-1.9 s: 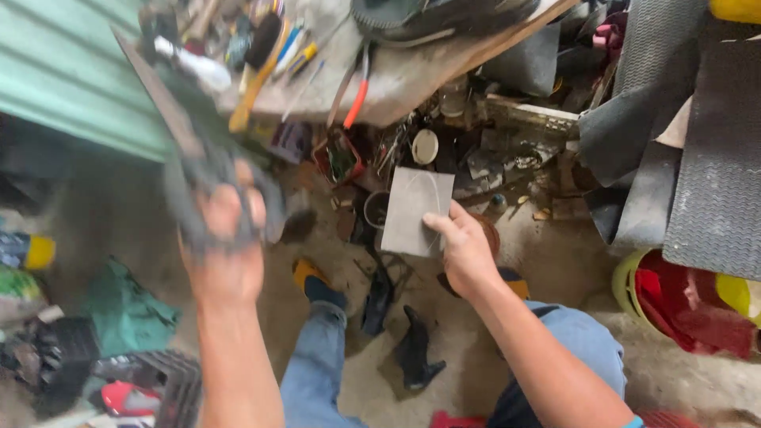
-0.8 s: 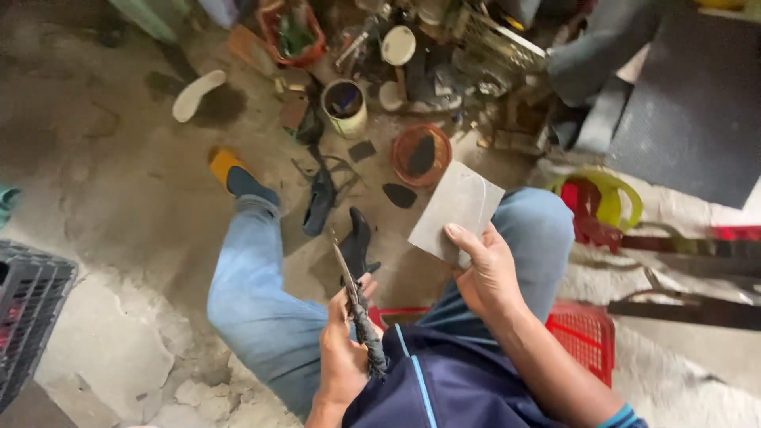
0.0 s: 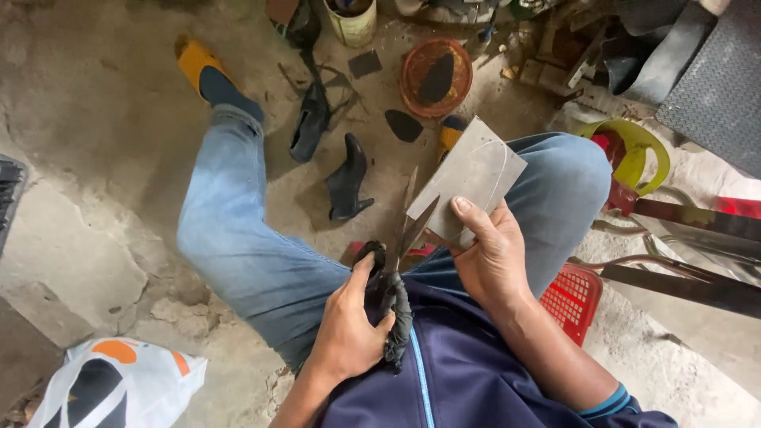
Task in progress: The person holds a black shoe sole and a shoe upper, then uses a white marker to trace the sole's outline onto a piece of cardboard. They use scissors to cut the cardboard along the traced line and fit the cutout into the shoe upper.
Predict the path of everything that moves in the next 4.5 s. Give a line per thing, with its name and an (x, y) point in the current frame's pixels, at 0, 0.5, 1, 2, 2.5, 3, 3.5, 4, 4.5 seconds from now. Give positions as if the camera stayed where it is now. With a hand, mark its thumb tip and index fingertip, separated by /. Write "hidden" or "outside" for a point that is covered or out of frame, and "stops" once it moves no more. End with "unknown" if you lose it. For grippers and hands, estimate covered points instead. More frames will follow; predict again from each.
grey sheet with traced sole outline: (466, 182) (470, 185) (471, 185) (467, 194) (468, 195) (463, 201) (457, 206) (458, 207) (457, 217)
left hand: (390, 312)/(373, 252) (400, 312)/(379, 250) (404, 312)/(383, 248) (398, 307)/(380, 255) (396, 305)/(387, 264) (400, 303)/(391, 258) (401, 301)/(394, 262) (403, 295)/(398, 263) (407, 300)/(393, 255)
right hand: (458, 202)/(460, 180) (459, 210)/(463, 187) (461, 210)/(465, 190) (455, 216)/(462, 189) (456, 214)/(463, 188) (453, 223)/(456, 195) (449, 220)/(451, 199) (450, 220)/(453, 199) (446, 229)/(448, 208)

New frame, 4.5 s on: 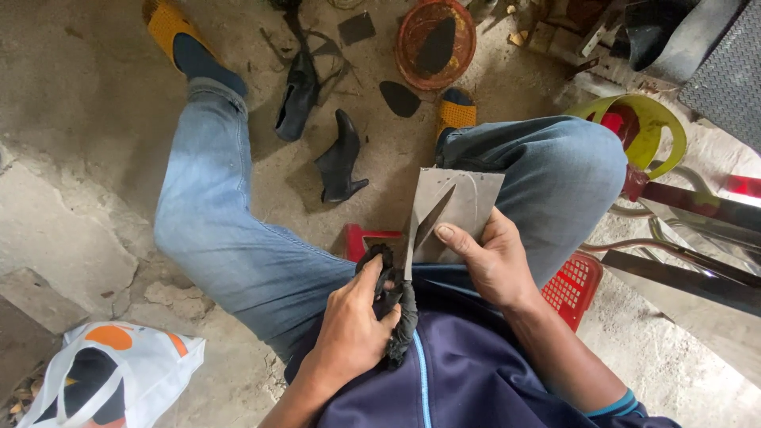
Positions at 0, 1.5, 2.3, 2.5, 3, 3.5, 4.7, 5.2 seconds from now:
grey sheet with traced sole outline: (454, 215) (458, 219) (420, 188) (424, 195) (441, 206) (437, 212) (437, 223) (432, 230)
left hand: (399, 302)/(385, 254) (408, 303)/(392, 257) (384, 282)/(360, 243) (390, 282)/(368, 243) (395, 294)/(381, 253) stops
right hand: (442, 229)/(445, 204) (455, 221)/(451, 206) (402, 245)/(416, 255) (396, 251)/(425, 265) (447, 215)/(443, 184) (438, 215)/(434, 191) (438, 223)/(432, 207) (434, 232)/(425, 219)

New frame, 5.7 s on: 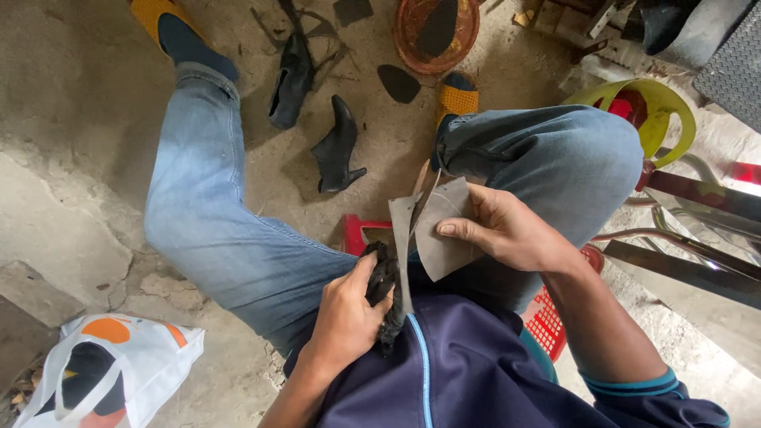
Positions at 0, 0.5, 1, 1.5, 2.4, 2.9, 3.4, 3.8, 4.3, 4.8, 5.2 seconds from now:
large scissors with black wrapped handles: (401, 247) (397, 246) (390, 244) (327, 224) (392, 259) (401, 263) stops
grey sheet with traced sole outline: (444, 228) (444, 229) (467, 228) (416, 248) (488, 196) (489, 204) (489, 202) (493, 202) (485, 210) (486, 210) (479, 216)
left hand: (394, 286)/(381, 251) (387, 286)/(380, 250) (386, 274)/(379, 241) (369, 243)/(352, 219) (391, 304)/(378, 252) (403, 304)/(378, 254) (396, 306)/(381, 255) (390, 308)/(380, 263) (392, 316)/(380, 262) (391, 309)/(383, 269) (390, 308)/(383, 262)
right hand: (441, 230)/(430, 216) (437, 233)/(424, 222) (460, 228)/(450, 214) (443, 245)/(429, 223) (461, 223)/(459, 203) (463, 229)/(455, 214) (463, 230)/(452, 209) (462, 233)/(455, 208) (452, 244)/(446, 223) (451, 242)/(449, 229) (445, 249)/(442, 238)

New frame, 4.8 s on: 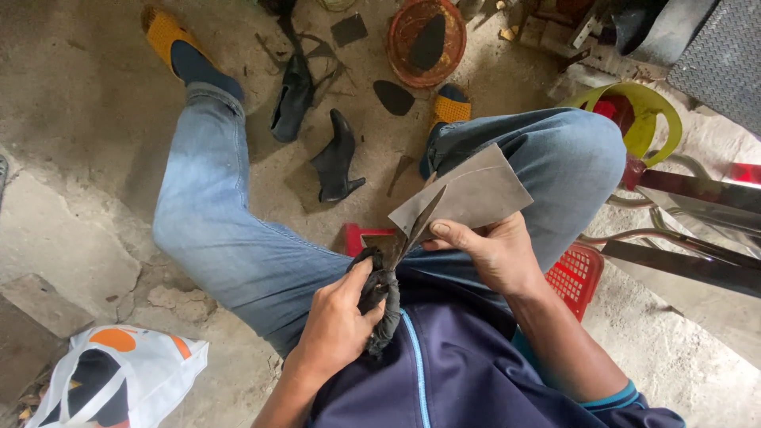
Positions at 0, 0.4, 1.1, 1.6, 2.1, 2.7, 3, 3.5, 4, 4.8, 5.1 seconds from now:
large scissors with black wrapped handles: (391, 257) (392, 257) (393, 259) (392, 260) (396, 262) (398, 264) (399, 263) (388, 247) (375, 232) (386, 246) (387, 243)
grey sheet with traced sole outline: (468, 196) (462, 202) (457, 208) (453, 206) (454, 210) (452, 215) (452, 219) (431, 189) (399, 177) (430, 205) (431, 206)
left hand: (384, 299)/(375, 260) (384, 300)/(375, 254) (390, 298)/(380, 253) (393, 291)/(383, 255) (396, 291)/(387, 255) (394, 295)/(388, 256) (390, 298)/(381, 254) (386, 281)/(373, 243) (375, 270)/(352, 235) (385, 285)/(360, 234) (384, 286)/(364, 235)
right hand: (436, 227)/(435, 217) (431, 235)/(428, 225) (442, 221)/(441, 213) (438, 221)/(439, 216) (434, 226)/(436, 231) (434, 230)/(431, 232) (437, 235)/(427, 232) (424, 207)/(459, 156) (393, 232)/(394, 223) (423, 210)/(430, 196) (424, 211)/(431, 198)

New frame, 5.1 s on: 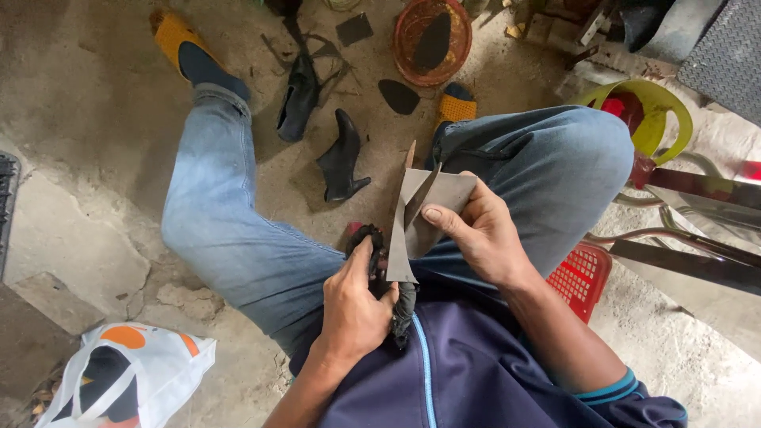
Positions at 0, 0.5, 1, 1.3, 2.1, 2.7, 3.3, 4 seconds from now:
large scissors with black wrapped handles: (394, 244) (396, 245) (400, 249) (400, 249) (381, 198) outside hidden hidden
grey sheet with traced sole outline: (438, 207) (443, 212) (442, 222) (444, 223) (503, 109) outside outside outside
black high-heeled ankle boot: (340, 160) (340, 160) (340, 160) (340, 160) (340, 160) (340, 160) (340, 160) (348, 138)
left hand: (391, 286)/(370, 236) (391, 285)/(379, 246) (410, 292)/(378, 244) (400, 286)/(389, 250) (378, 232)/(363, 206) outside outside (351, 153)/(344, 142)
right hand: (430, 212)/(438, 198) (438, 213)/(447, 201) (435, 226)/(435, 208) (439, 225)/(441, 211) (495, 108)/(510, 103) outside outside outside

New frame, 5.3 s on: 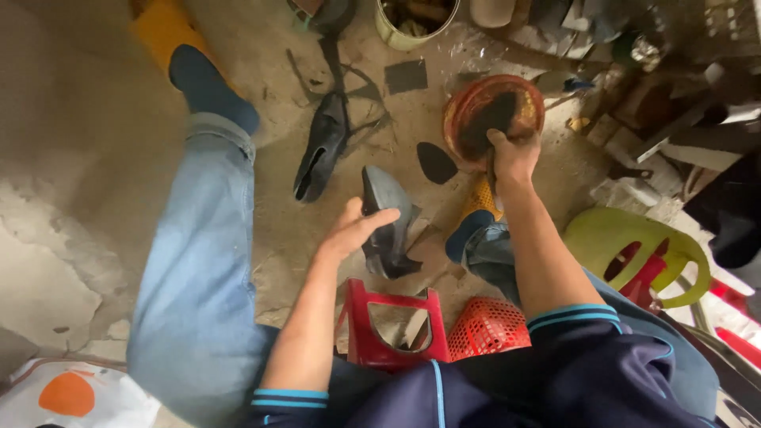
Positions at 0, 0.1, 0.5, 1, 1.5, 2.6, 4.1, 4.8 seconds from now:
grey sheet with traced sole outline: (491, 172) (490, 175) outside hidden hidden (610, 317) hidden outside
black treaded rubber half sole: (487, 122) (473, 121) outside outside outside (590, 196) outside outside
black high-heeled ankle boot: (386, 220) (384, 227) outside outside outside (437, 195) (445, 223) (445, 223)
black high-heeled ankle boot: (322, 147) (322, 147) (322, 147) (322, 147) (322, 147) (322, 147) outside outside
left hand: (401, 213)/(375, 211) (391, 220)/(378, 210) outside/(342, 365) outside outside (472, 205)/(459, 162) outside/(328, 417) outside
right hand: (493, 129)/(513, 128) (478, 127)/(494, 127) outside/(420, 425) outside outside (616, 236)/(620, 235) outside outside

